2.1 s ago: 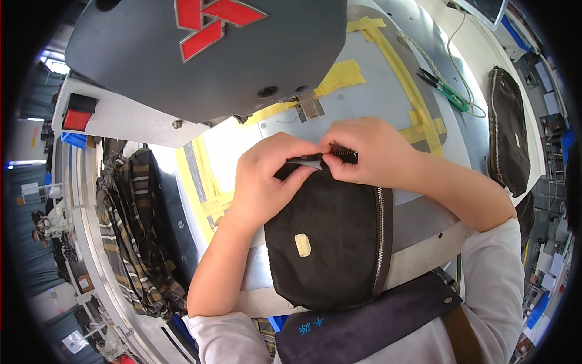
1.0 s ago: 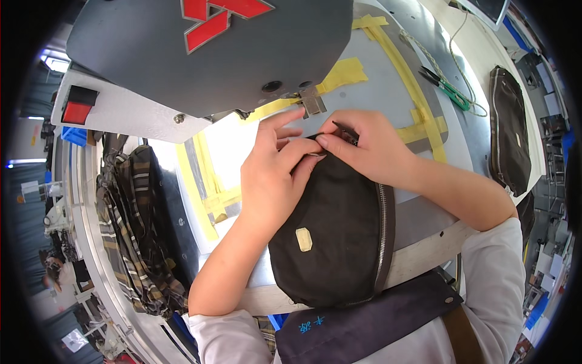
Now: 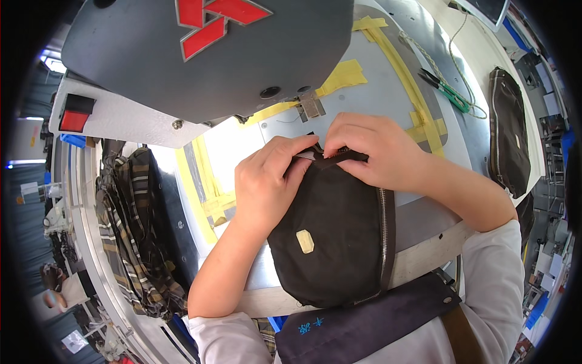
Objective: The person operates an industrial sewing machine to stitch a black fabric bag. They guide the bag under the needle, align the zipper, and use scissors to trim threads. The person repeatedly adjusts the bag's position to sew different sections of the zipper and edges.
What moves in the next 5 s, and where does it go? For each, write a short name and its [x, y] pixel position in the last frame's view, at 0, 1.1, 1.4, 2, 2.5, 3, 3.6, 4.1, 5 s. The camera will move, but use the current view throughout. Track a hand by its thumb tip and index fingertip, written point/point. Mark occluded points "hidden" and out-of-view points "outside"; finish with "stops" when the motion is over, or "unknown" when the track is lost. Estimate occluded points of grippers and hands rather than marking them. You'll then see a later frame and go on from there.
right hand: [337, 163]/[334, 152] [330, 152]/[336, 147] [337, 140]/[335, 137] [335, 158]/[336, 151] [327, 150]/[329, 149] [330, 150]/[331, 148] [326, 157]/[329, 150] [332, 153]/[337, 152] [321, 152]/[324, 147]

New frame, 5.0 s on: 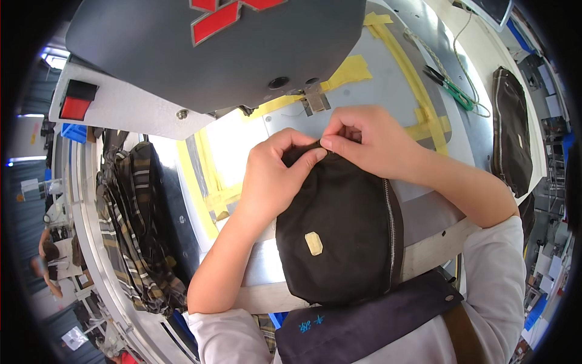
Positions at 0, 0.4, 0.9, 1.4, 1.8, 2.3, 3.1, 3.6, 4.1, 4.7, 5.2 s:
black zippered fabric bag: [339, 227] [336, 223] [336, 224] [338, 225] [338, 224] [338, 224] [338, 225] [337, 224] [334, 221] [333, 219] [339, 208]
left hand: [318, 151]/[312, 148] [309, 145]/[304, 141] [310, 145]/[306, 142] [314, 147]/[309, 143] [314, 149]/[309, 145] [315, 149]/[309, 145] [314, 148]/[310, 144] [313, 146]/[308, 142] [308, 141]/[302, 136] [307, 139]/[301, 135] [306, 126]/[296, 121]
right hand: [327, 147]/[329, 142] [330, 149]/[335, 141] [330, 149]/[336, 140] [330, 145]/[332, 139] [334, 142]/[339, 141] [335, 141]/[342, 141] [330, 142]/[335, 139] [336, 149]/[338, 138] [337, 143]/[341, 133] [332, 141]/[336, 130] [334, 116]/[336, 107]

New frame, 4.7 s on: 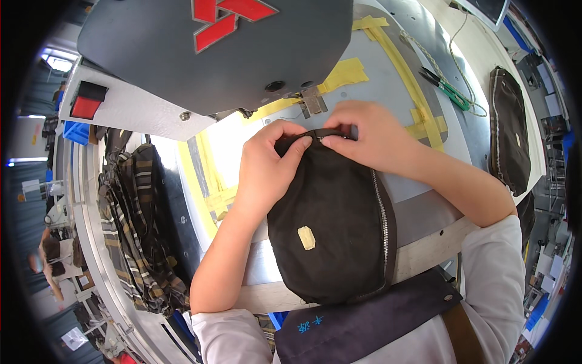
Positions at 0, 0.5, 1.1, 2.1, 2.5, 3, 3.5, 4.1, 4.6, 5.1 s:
black zippered fabric bag: [331, 219] [336, 209] [334, 194] [331, 197] [329, 191] [338, 196] [345, 194] [341, 193] [334, 202] [333, 197]
left hand: [304, 141]/[299, 137] [304, 128]/[294, 123] [305, 109]/[289, 103] [304, 108]/[292, 98] [301, 104]/[293, 97] [308, 106]/[299, 102] [312, 104]/[304, 102] [310, 102]/[303, 99] [322, 140]/[308, 114] [316, 150]/[307, 121]
right hand: [329, 142]/[333, 132] [331, 118]/[333, 109] [330, 99]/[325, 96] [330, 109]/[321, 110] [328, 110]/[318, 109] [345, 110]/[330, 105] [351, 107]/[335, 101] [345, 106]/[324, 101] [338, 110]/[324, 105] [330, 101]/[337, 101]

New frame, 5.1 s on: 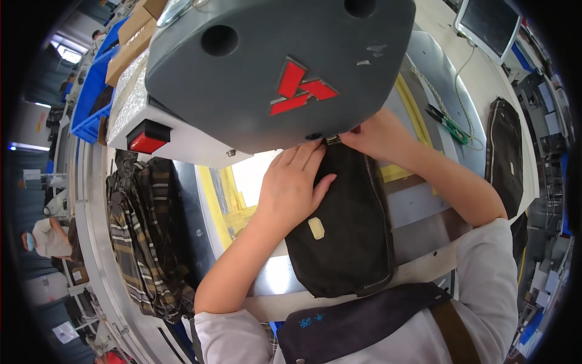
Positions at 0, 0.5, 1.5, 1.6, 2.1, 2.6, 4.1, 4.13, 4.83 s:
right hand: [343, 132]/[349, 132] [344, 130]/[343, 129] [349, 147]/[338, 140] [351, 149]/[338, 140] [352, 152]/[336, 140] [339, 147]/[339, 138] [354, 156]/[338, 140] stops

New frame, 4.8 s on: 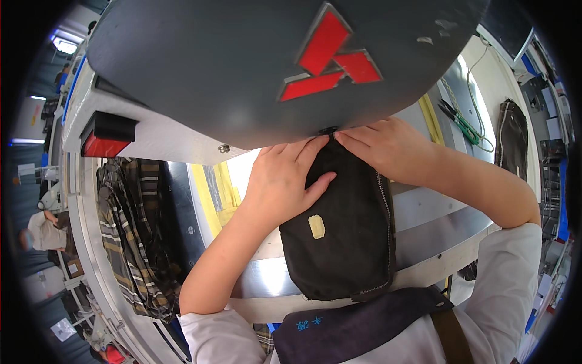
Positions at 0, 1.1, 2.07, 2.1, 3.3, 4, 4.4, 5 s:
black zippered fabric bag: [340, 220] [339, 216] [343, 216] [345, 218] [345, 217] [343, 210] [332, 216] [331, 265]
green thread snips: [461, 124] [461, 124] [461, 124] [461, 124] [461, 124] [461, 124] [461, 124] [433, 148]
left hand: [324, 175]/[324, 139] [322, 168]/[319, 134] [325, 170]/[324, 137] [327, 171]/[327, 137] [325, 171]/[321, 138] [322, 161]/[317, 131] [316, 161]/[308, 140] [320, 214]/[317, 197]
right hand: [362, 152]/[344, 134] [357, 144]/[344, 130] [361, 147]/[345, 130] [363, 148]/[346, 131] [361, 149]/[347, 132] [359, 140]/[343, 122] [351, 145]/[340, 131] [434, 145]/[437, 130]

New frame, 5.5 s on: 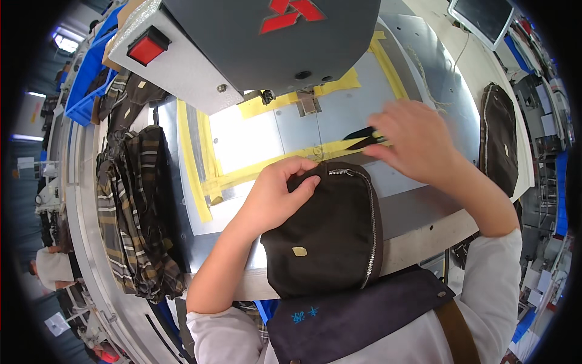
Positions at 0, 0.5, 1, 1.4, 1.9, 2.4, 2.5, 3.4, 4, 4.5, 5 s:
black zippered fabric bag: [326, 231] [323, 233] [336, 233] [334, 233] [335, 234] [335, 232] [335, 232] [334, 230] [334, 242] [334, 241] [337, 232]
green thread snips: [375, 136] [338, 129] [361, 107] stops
left hand: [314, 181]/[314, 173] [315, 180]/[314, 173] [327, 168]/[321, 169] [334, 177]/[327, 168] [337, 184]/[329, 176] [336, 185]/[329, 173] [336, 185]/[329, 173] [334, 183]/[326, 175] [327, 201]/[318, 215] [326, 204]/[321, 207] [320, 205]/[315, 151]
right hand: [375, 138]/[379, 122] [339, 140]/[346, 126] [347, 167]/[346, 155] [343, 162]/[344, 153] [343, 168]/[341, 158] [345, 159]/[337, 155] [345, 159]/[338, 155] [345, 152]/[337, 150] [371, 213]/[367, 212] [366, 201]/[362, 197] [320, 178]/[313, 169]

